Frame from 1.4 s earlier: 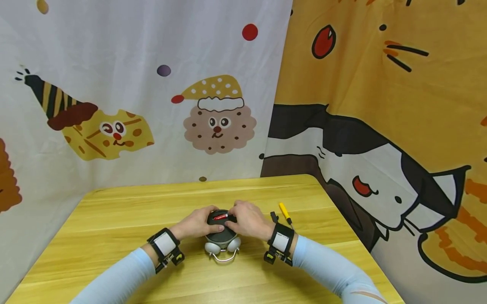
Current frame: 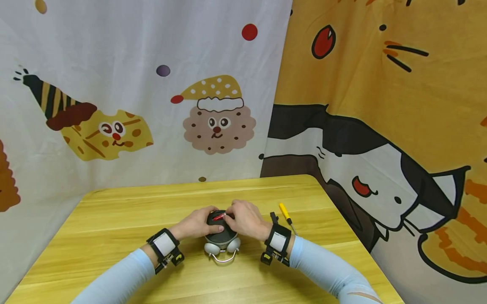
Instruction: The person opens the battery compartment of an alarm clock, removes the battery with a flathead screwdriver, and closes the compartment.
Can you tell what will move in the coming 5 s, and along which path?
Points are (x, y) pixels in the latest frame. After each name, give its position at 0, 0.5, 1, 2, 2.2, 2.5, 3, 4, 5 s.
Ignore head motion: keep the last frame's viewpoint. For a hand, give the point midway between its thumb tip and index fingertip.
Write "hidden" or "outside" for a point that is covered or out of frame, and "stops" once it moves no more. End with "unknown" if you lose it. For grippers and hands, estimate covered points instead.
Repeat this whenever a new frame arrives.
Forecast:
red battery: (220, 216) (219, 216) (219, 217) (217, 218) (218, 217) (219, 217) (220, 217) (241, 201) (248, 208)
right hand: (227, 219) (223, 216) (224, 216) (221, 216) (221, 216) (220, 215) (224, 216) (245, 201) (253, 207)

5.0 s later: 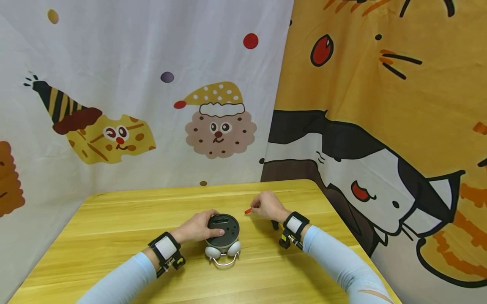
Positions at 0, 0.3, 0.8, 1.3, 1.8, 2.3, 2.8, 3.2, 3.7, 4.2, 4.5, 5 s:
right hand: (253, 211) (254, 212) (257, 214) (259, 215) (260, 216) (261, 216) (262, 213) (265, 212) (272, 215) (276, 222) stops

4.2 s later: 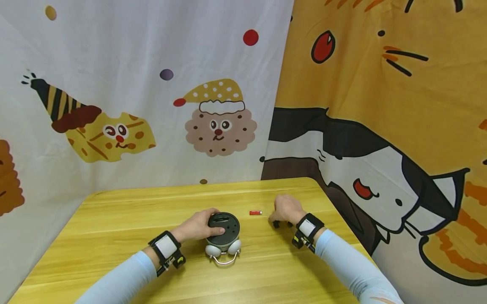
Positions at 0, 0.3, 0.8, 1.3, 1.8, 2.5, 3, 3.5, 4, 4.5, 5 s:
black battery cover: (275, 223) (275, 223) (275, 223) (274, 222) (273, 219) (268, 208) (263, 204) (255, 205) (245, 205) (232, 210) (223, 215)
right hand: (277, 220) (277, 222) (275, 221) (273, 221) (273, 220) (268, 206) (262, 204) (254, 204) (244, 205) (233, 210) (225, 215)

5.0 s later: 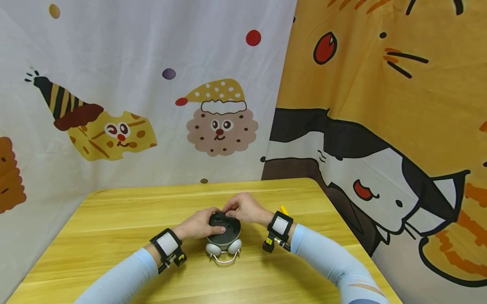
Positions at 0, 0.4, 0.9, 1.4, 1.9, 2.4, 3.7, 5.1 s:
left hand: (227, 224) (227, 225) (227, 224) (227, 224) (227, 225) (227, 225) (228, 225) (218, 243)
right hand: (226, 215) (224, 216) (222, 216) (222, 215) (221, 215) (222, 216) (227, 224) (234, 242)

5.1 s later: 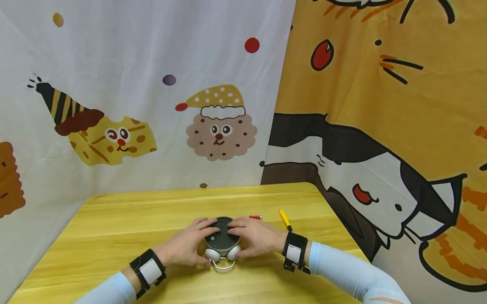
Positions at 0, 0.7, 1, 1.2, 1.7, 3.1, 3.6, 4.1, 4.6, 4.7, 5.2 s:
white twin-bell alarm clock: (223, 237) (224, 237) (223, 237) (223, 237) (223, 238) (222, 228) (221, 223) stops
left hand: (217, 248) (221, 251) (221, 251) (220, 251) (219, 249) (220, 227) (217, 213) (221, 220) (217, 218) stops
right hand: (233, 246) (234, 250) (234, 249) (233, 249) (233, 249) (232, 228) (230, 214) (229, 221) (229, 219) stops

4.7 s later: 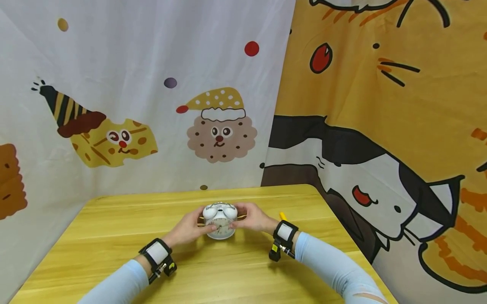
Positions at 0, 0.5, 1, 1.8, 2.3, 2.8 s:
left hand: (217, 220) (216, 218) (215, 219) (215, 223) (215, 226) (215, 230)

